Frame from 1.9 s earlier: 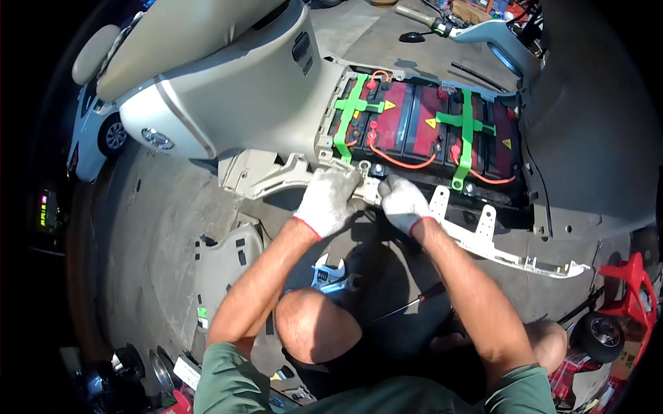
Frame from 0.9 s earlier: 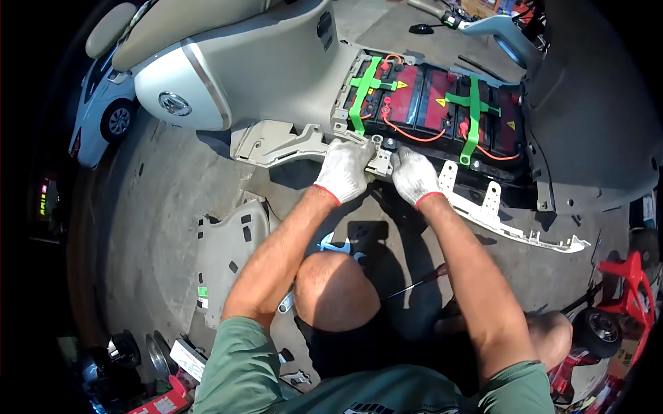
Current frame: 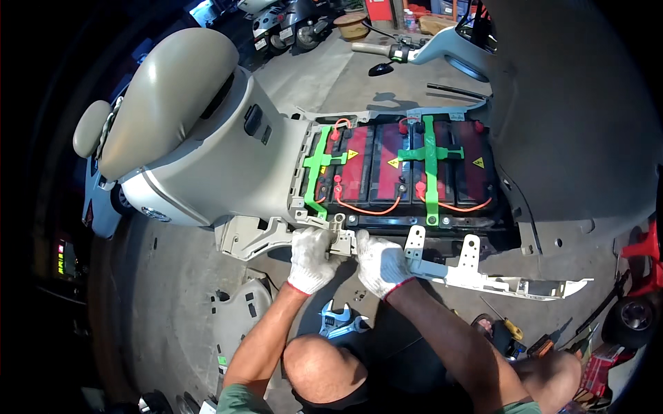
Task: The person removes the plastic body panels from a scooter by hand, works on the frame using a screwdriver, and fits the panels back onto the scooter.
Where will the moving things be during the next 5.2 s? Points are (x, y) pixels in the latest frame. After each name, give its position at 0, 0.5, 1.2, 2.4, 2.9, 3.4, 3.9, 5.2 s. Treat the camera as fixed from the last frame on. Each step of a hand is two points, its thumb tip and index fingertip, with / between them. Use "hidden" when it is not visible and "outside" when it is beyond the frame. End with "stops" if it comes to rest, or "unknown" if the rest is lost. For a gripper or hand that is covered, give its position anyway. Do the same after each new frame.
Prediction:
long white plastic side panel: (412, 266) (404, 261) (363, 241) (389, 280) (416, 278) (420, 264) (412, 274) (391, 299)
left hand: (343, 258)/(332, 242) (343, 253)/(336, 239) (307, 322)/(306, 318) (271, 310)/(271, 306) (397, 276)/(401, 250) (439, 295)/(458, 253) (434, 298)/(453, 260) (420, 302)/(443, 255)
right hand: (364, 254)/(365, 247) (366, 252)/(370, 234) (374, 248)/(378, 230) (488, 333)/(507, 312) (565, 269)/(555, 259) (555, 314)/(547, 304) (481, 239)/(479, 231) (469, 227)/(471, 223)

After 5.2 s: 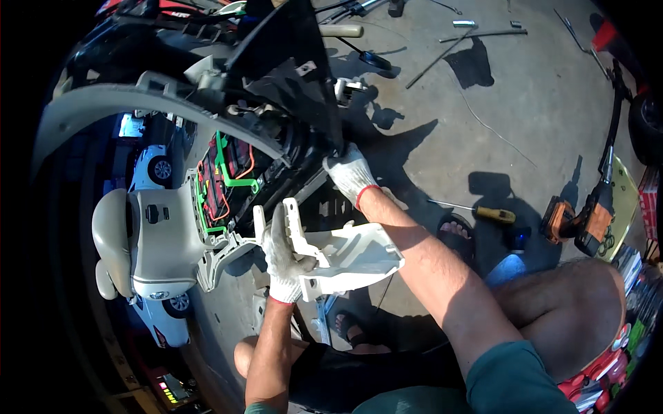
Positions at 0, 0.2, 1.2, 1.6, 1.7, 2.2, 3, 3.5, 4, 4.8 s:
long white plastic side panel: (321, 259) (313, 268) (307, 296) (304, 301) (296, 293) (282, 252) (320, 265) (332, 297) (331, 300) (330, 276)
left hand: (309, 255)/(280, 210) (303, 253)/(269, 213) (289, 265)/(281, 228) (268, 253)/(279, 236) (269, 231)/(273, 223) (285, 217)/(292, 196) (289, 237)/(297, 221) (310, 216)/(321, 181) (319, 224)/(332, 189) (324, 227)/(336, 193)
right hand: (325, 156)/(336, 148) (329, 162)/(333, 151) (329, 161)/(334, 152) (327, 162)/(333, 153) (326, 162)/(332, 152) (326, 164)/(334, 152) (320, 217)/(316, 217) (328, 269)/(323, 266) (319, 268)/(315, 267) (422, 123)/(421, 116)

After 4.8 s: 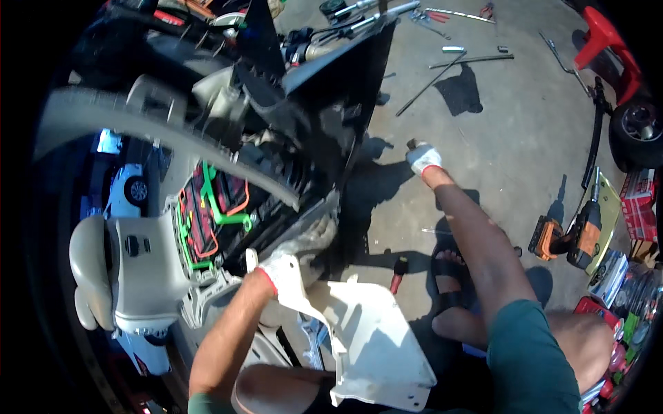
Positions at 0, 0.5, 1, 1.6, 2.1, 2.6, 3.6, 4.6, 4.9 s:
long black-handled screwdriver: (424, 90) (424, 90) (441, 90) (460, 137) (433, 247) (431, 307) (324, 275) (364, 314) (352, 343)
left hand: (321, 264)/(331, 229) (314, 266)/(331, 228) (316, 270)/(329, 234) (314, 263)/(331, 225) (316, 295)/(309, 253) (323, 272)/(331, 220) (325, 266)/(335, 220) (324, 265)/(329, 243) (313, 275)/(320, 257)
right hand: (409, 150)/(407, 143) (398, 127)/(400, 120) (412, 132)/(412, 123) (454, 155)/(454, 151) (434, 248)/(429, 245) (462, 321)/(460, 300) (429, 291)/(419, 281) (382, 296)/(372, 281) (394, 302)/(380, 287)

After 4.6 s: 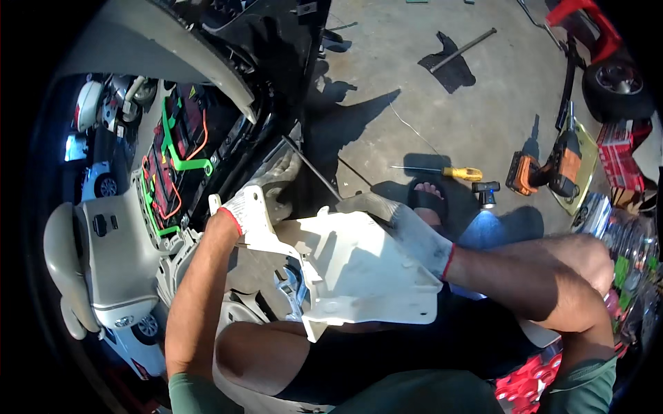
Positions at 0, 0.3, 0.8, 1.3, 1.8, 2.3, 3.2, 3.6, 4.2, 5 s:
long black-handled screwdriver: (328, 185) (330, 184) (327, 175) (326, 175) (332, 181) (330, 175) (309, 164) (303, 162) (314, 172) (332, 167)
left hand: (293, 202)/(297, 179) (282, 216)/(289, 197) (290, 207)/(296, 180) (292, 215)/(295, 179) (292, 221)/(295, 184) (297, 222)/(295, 195) (281, 202)/(288, 156) (278, 208)/(298, 168) (284, 197)/(290, 143) (286, 198)/(292, 142)
right hand: (359, 225)/(345, 209) (372, 229)/(355, 214) (387, 205)/(366, 201) (374, 199)/(349, 193) (361, 199)/(353, 192) (357, 186)/(343, 185) (312, 172)/(307, 176) (316, 170)/(310, 165) (330, 186)/(311, 166) (363, 178)/(346, 160)

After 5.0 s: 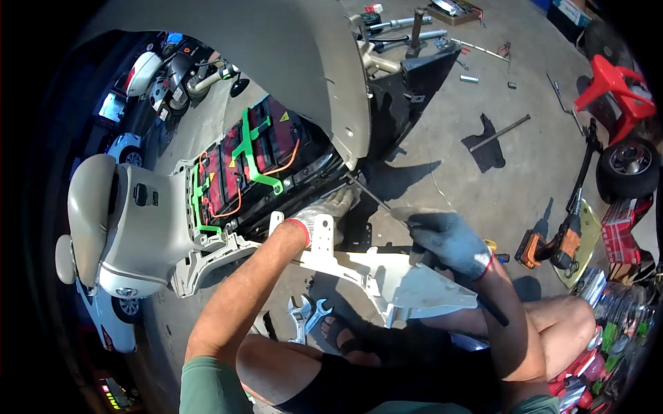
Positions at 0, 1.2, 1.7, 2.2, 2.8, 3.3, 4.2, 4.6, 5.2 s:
long white plastic side panel: (357, 271) (323, 242) (341, 249) (298, 277) (288, 285) (226, 283) (206, 297) (290, 234) (290, 233)
long black-handled screwdriver: (399, 218) (524, 222) (521, 212) (547, 217) (516, 219) stops
left hand: (334, 234)/(350, 189) (323, 201)/(330, 192) (289, 225)/(296, 198) (311, 247)/(316, 224) (301, 254)/(311, 232) (303, 258)/(309, 238) (242, 219)/(242, 201) (194, 223)/(192, 205) (197, 241)/(189, 222)
right hand: (415, 231)/(402, 215) (520, 213)/(517, 199) (505, 216)/(510, 204) (523, 228)/(525, 229) (531, 208)/(529, 206) (501, 222)/(501, 219) (455, 193)/(447, 183) (391, 207)/(377, 203) (359, 188)/(346, 187)

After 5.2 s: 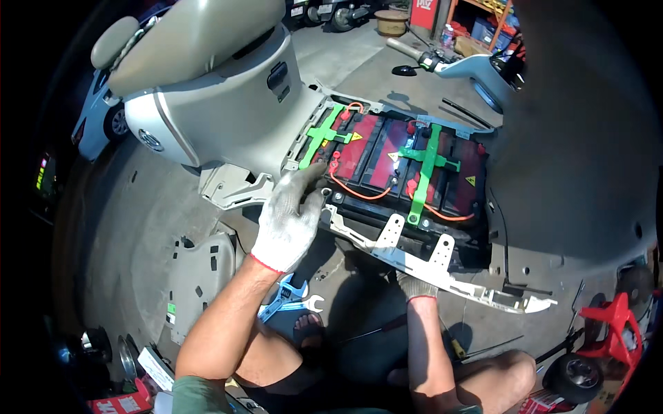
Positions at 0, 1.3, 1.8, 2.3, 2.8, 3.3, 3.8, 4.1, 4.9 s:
long white plastic side panel: (381, 250) (375, 224) (386, 227) (383, 230) (382, 241) (377, 255) (370, 262) (377, 262) (383, 239)
left hand: (312, 193)/(318, 166) (359, 240)/(364, 238) (373, 228)/(385, 211) (382, 237)/(385, 234) (376, 243)/(374, 247) (366, 253)/(377, 245) (364, 251)/(379, 247) (375, 250)/(386, 246) (360, 233)/(377, 221)
right hand: (437, 251)/(427, 241) (469, 264)/(463, 250) (485, 267)/(476, 256) (478, 276)/(473, 262) (470, 280)/(464, 270) (491, 300)/(484, 291) (475, 309)/(476, 301) (480, 307)/(485, 299) (496, 279)/(513, 262)

